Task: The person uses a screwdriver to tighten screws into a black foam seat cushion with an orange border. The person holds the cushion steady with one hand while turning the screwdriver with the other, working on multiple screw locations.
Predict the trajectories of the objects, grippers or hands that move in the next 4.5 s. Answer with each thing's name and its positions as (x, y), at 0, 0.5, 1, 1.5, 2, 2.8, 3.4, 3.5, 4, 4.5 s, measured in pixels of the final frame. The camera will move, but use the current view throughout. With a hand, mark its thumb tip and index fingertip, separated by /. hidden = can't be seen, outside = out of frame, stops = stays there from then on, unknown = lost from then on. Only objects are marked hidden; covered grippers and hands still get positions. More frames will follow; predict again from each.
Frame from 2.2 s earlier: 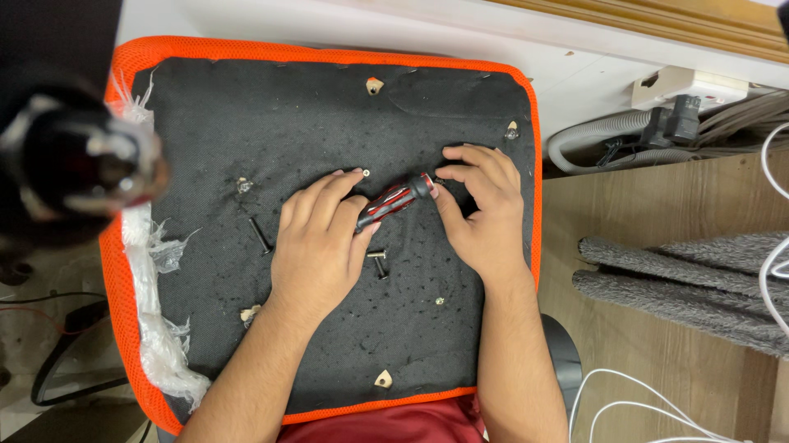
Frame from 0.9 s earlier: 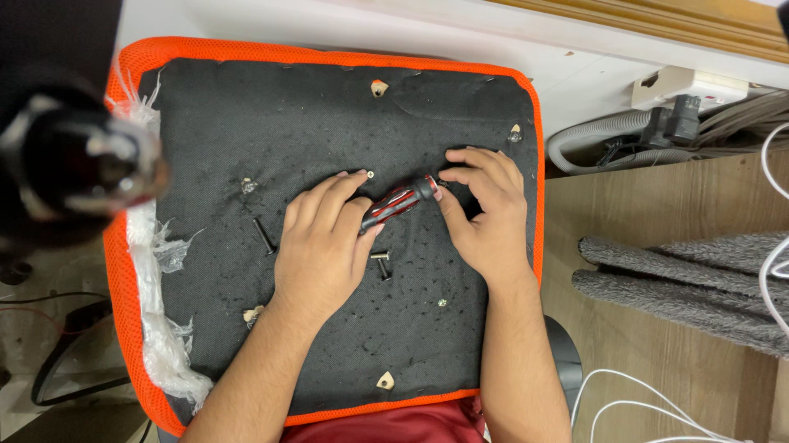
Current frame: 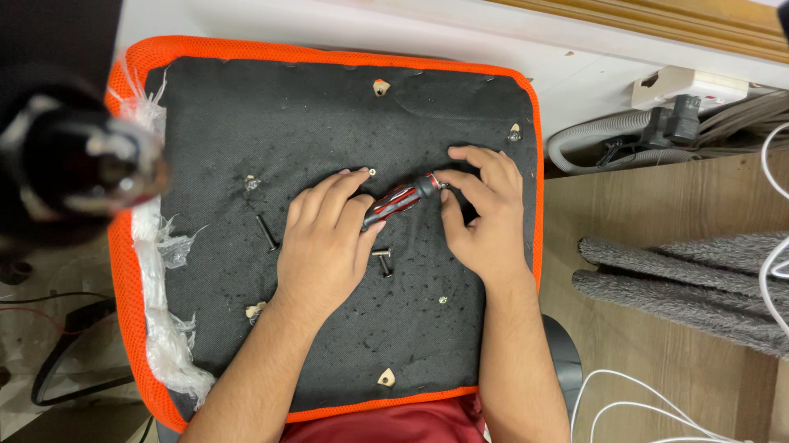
right hand: (443, 198)/(442, 179) (443, 194)/(439, 166) (441, 194)/(439, 161) (436, 188)/(447, 163) stops

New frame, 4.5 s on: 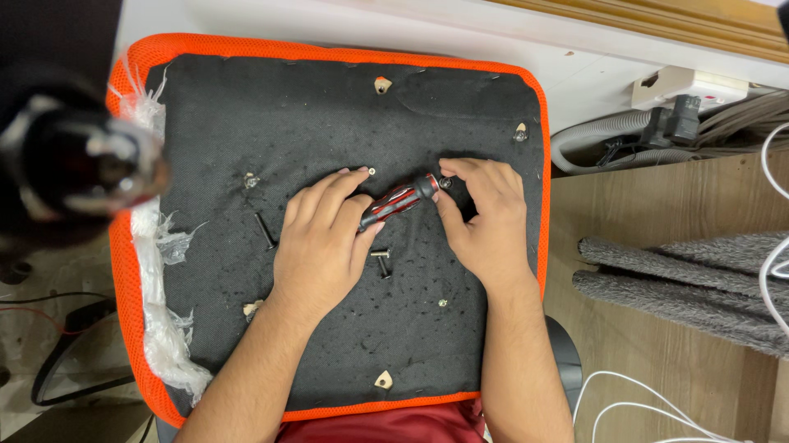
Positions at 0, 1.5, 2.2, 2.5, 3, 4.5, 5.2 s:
red and black screwdriver: (386, 204) (382, 202) (377, 201) (373, 201) (369, 199) (376, 204) (384, 202)
right hand: (439, 195)/(445, 166) (435, 191)/(440, 159) (432, 194)/(436, 163) (429, 195)/(433, 164) (425, 193)/(428, 161) (439, 185)/(436, 167) (440, 179)/(440, 168)

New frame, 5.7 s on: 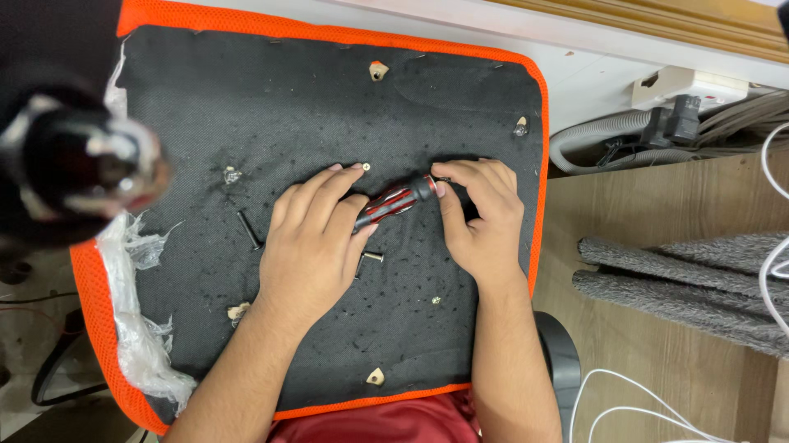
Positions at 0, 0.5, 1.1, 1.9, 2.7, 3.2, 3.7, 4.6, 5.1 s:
right hand: (439, 183)/(438, 170) (438, 183)/(439, 170) (435, 179)/(435, 166) (436, 182)/(437, 169) (438, 185)/(439, 171) (437, 185)/(437, 171) (437, 185)/(436, 171) (445, 194)/(445, 169) (437, 187)/(448, 155)

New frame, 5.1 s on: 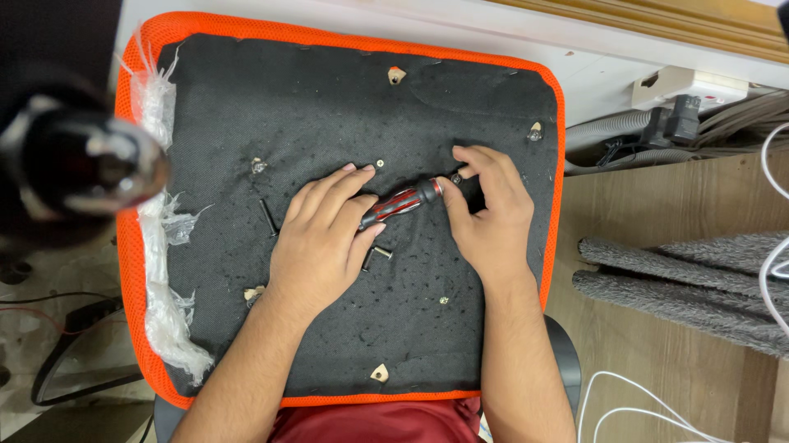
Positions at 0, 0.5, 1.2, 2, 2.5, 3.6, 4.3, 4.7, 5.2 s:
red and black screwdriver: (387, 208) (390, 207) (365, 201) (398, 188) (389, 187) (382, 188) (526, 217) (526, 219) (438, 213)
black seat cushion with orange border: (343, 215) (345, 215) (324, 223) (345, 217) stops
left hand: (381, 228)/(374, 201) (383, 229)/(374, 201) (361, 219)/(349, 196) (389, 213)/(385, 174) (379, 211)/(376, 174) (372, 211)/(366, 179) (397, 230)/(390, 191) (406, 236)/(391, 177) (364, 212)/(368, 189)
right hand: (444, 183)/(456, 152) (449, 183)/(458, 154) (430, 183)/(439, 155) (447, 185)/(454, 162) (447, 183)/(448, 159) (447, 185)/(463, 152) (536, 236)/(535, 200) (522, 242)/(554, 200) (432, 228)/(451, 192)

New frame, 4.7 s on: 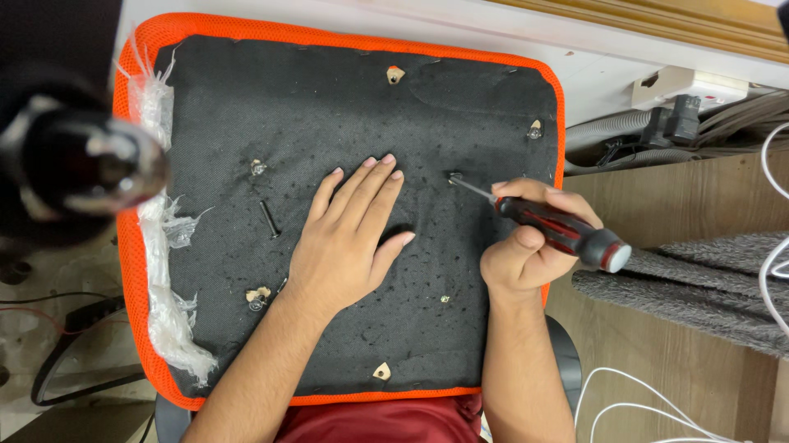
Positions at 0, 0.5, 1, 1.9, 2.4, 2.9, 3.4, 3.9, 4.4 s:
red and black screwdriver: (533, 217) (442, 211) (482, 204) (466, 207) (448, 205) (432, 153) (427, 174) (434, 164) (471, 170)
left hand: (410, 234)/(394, 175) (367, 210)/(371, 186) (394, 226)/(367, 154) stops
right hand: (528, 239)/(560, 197) (437, 226)/(456, 190) (478, 218)/(499, 190) (452, 219)/(486, 193) (416, 214)/(454, 184) (387, 153)/(425, 144) (391, 169)/(402, 146) (470, 177)/(437, 151) (590, 158)/(489, 167)

